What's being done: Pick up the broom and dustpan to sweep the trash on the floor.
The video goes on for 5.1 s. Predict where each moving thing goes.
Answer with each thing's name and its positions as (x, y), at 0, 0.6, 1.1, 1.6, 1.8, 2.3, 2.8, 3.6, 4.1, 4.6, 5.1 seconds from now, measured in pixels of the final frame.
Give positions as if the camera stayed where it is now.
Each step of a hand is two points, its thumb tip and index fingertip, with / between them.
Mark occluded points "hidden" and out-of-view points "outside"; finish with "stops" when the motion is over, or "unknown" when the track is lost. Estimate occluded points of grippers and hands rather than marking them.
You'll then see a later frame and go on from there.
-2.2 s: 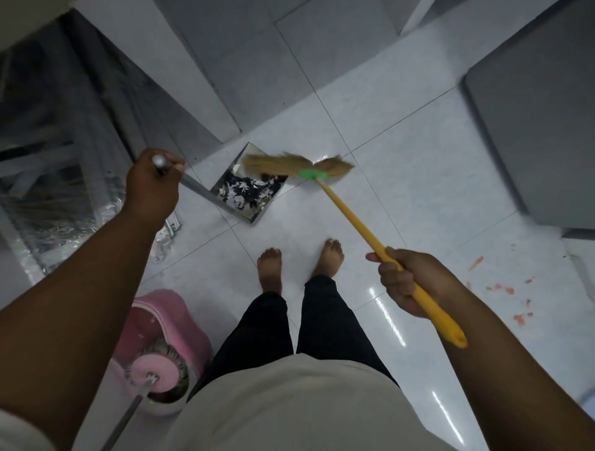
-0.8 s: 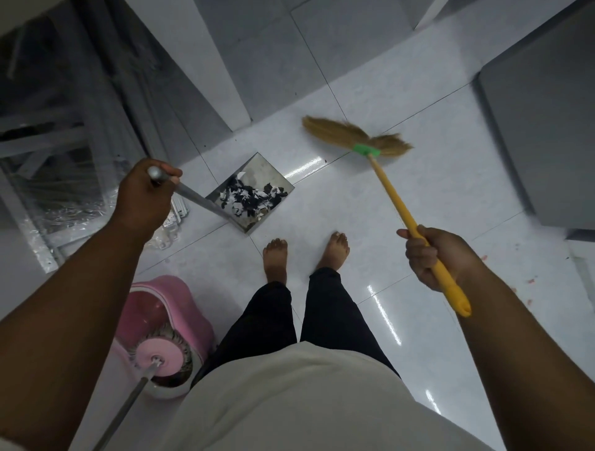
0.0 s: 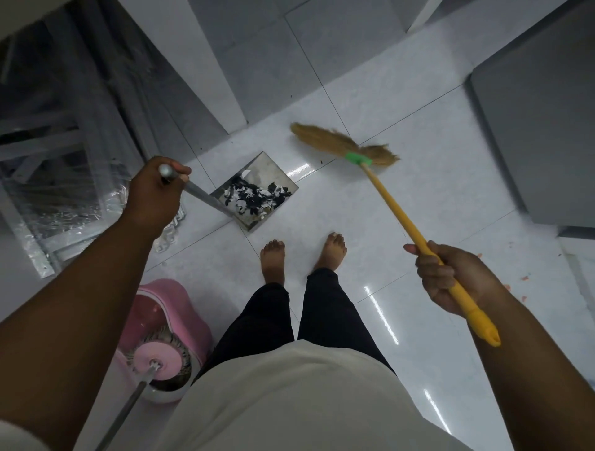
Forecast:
yellow-handled straw broom: (379, 188) (342, 217) (413, 209) (542, 212) (593, 220) outside outside outside outside outside outside
gray long-handled dustpan: (248, 195) (265, 193) (292, 184) (418, 158) (486, 154) (589, 169) outside outside outside outside outside
pile of black and white paper scraps: (253, 197) (253, 197) (303, 192) (462, 170) (551, 167) outside outside outside outside outside outside
left hand: (185, 177)/(185, 171) (214, 167)/(216, 162) (240, 151)/(241, 145) (380, 102)/(384, 98) (456, 91)/(475, 83) outside outside outside outside outside outside
right hand: (424, 244)/(407, 248) (390, 271)/(373, 276) (451, 271)/(434, 276) (547, 287)/(533, 288) (585, 291)/(572, 290) outside outside outside outside outside outside

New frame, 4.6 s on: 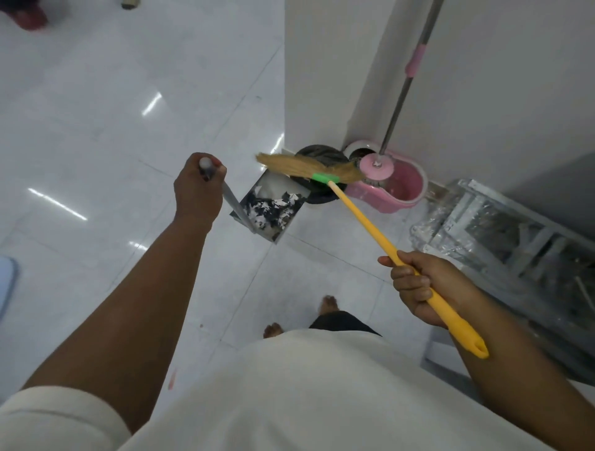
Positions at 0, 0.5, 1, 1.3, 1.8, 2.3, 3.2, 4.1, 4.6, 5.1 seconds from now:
yellow-handled straw broom: (351, 206) (408, 178) (418, 176) (410, 182) (412, 186) (408, 190) (415, 186) (426, 169) (435, 174) (447, 183)
gray long-handled dustpan: (266, 207) (315, 154) (333, 116) (323, 118) (332, 143) (334, 144) (335, 152) (332, 138) (335, 138) (343, 139)
pile of black and white paper scraps: (271, 210) (312, 162) (329, 150) (336, 151) (335, 155) (339, 160) (333, 170) (328, 154) (334, 167) (339, 188)
left hand: (220, 170)/(221, 168) (288, 115)/(289, 113) (327, 128)/(330, 129) (332, 137)/(335, 140) (329, 170)/(331, 177) (346, 159)/(341, 170) (327, 172)/(329, 179) (320, 189)/(320, 198) (318, 197)/(318, 204) (325, 199)/(325, 207)
right hand: (394, 255)/(381, 260) (451, 228)/(437, 233) (453, 227)/(438, 230) (444, 231)/(428, 235) (447, 237)/(429, 241) (443, 242)/(428, 244) (454, 239)/(438, 242) (465, 225)/(448, 229) (478, 234)/(461, 238) (491, 245)/(472, 249)

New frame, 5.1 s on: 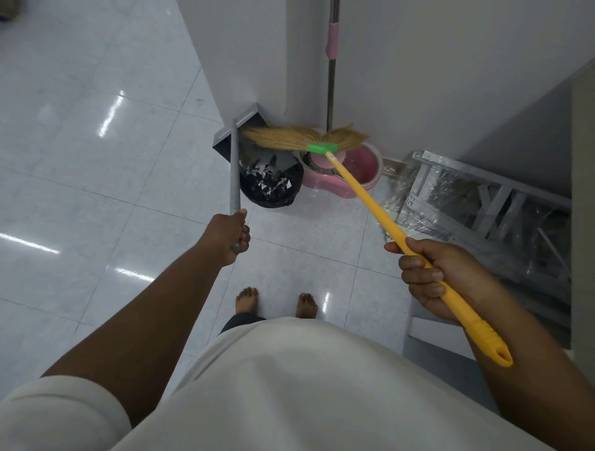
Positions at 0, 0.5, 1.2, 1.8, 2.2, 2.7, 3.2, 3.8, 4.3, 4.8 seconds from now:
yellow-handled straw broom: (351, 181) (365, 195) (334, 188) (341, 173) (345, 175) (355, 184) (345, 191) (319, 219) (283, 229) (177, 254)
gray long-handled dustpan: (249, 146) (255, 158) (236, 166) (239, 148) (236, 151) (232, 151) (225, 164) (215, 195) (198, 241) (148, 287)
left hand: (245, 213)/(246, 221) (245, 216)/(244, 227) (229, 220)/(228, 229) (230, 217)/(230, 229) (228, 219)/(229, 231) (224, 211)/(227, 225) (210, 197)/(205, 201) (168, 150)/(162, 145) (115, 128)/(110, 135) (21, 210)/(41, 220)
right hand: (404, 241)/(386, 248) (425, 258)/(404, 265) (400, 273)/(376, 276) (415, 252)/(391, 260) (422, 253)/(396, 261) (427, 257)/(403, 266) (417, 261)/(394, 270) (392, 270)/(373, 273) (358, 255)/(335, 244) (225, 249)/(222, 267)

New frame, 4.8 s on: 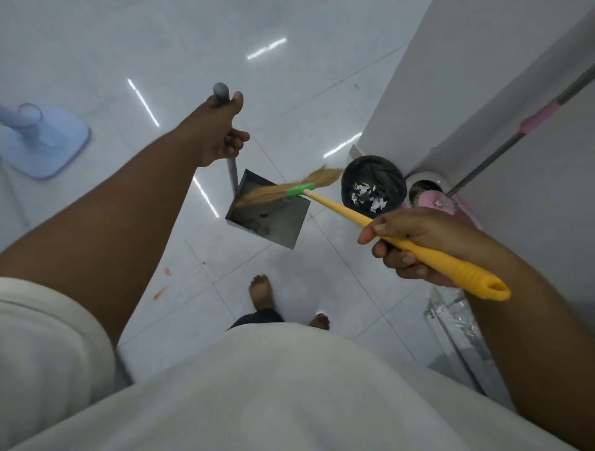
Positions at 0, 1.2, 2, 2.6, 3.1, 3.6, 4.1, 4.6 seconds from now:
yellow-handled straw broom: (335, 206) (222, 174) (135, 167) (68, 137) (7, 128) outside outside outside
gray long-handled dustpan: (263, 208) (215, 215) (166, 232) (123, 204) (64, 187) (31, 204) (29, 217) (29, 223)
left hand: (242, 92)/(237, 107) (126, 142)/(129, 156) (9, 169)/(11, 176) outside outside outside outside outside
right hand: (373, 229)/(361, 242) (143, 74)/(152, 69) outside outside outside outside outside outside

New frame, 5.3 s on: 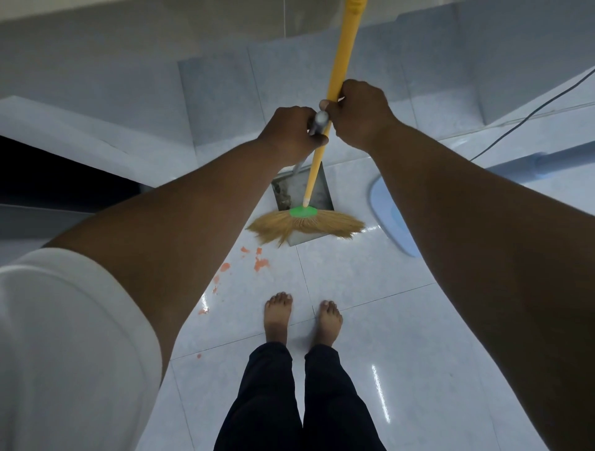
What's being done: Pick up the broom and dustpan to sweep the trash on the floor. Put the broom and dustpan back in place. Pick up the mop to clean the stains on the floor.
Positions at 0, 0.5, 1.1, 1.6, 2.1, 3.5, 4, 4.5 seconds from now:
left hand: (324, 137)/(313, 132) (333, 131)/(323, 123) (315, 123)/(295, 97) (175, 220)/(103, 154) unknown
right hand: (325, 96)/(334, 102) (348, 106)/(349, 95) (346, 109)/(352, 102) (278, 171)/(291, 140) unknown

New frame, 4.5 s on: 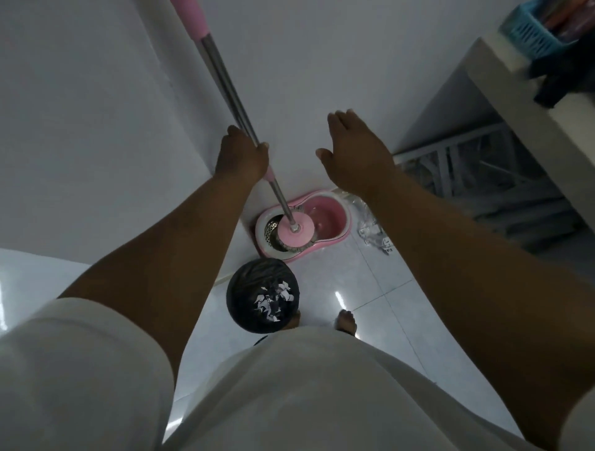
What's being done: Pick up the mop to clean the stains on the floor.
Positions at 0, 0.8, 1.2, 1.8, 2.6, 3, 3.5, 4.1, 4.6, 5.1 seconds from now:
pink spin mop with steel pole: (264, 166) (299, 175) (309, 172) (430, 193) outside outside outside outside outside outside
left hand: (265, 142)/(237, 132) (308, 132)/(301, 129) (325, 128)/(323, 125) (518, 152)/(511, 145) outside outside outside outside outside outside
right hand: (322, 149)/(336, 114) (301, 99)/(308, 90) (324, 90)/(331, 82) (557, 91)/(572, 87) outside outside outside outside outside outside

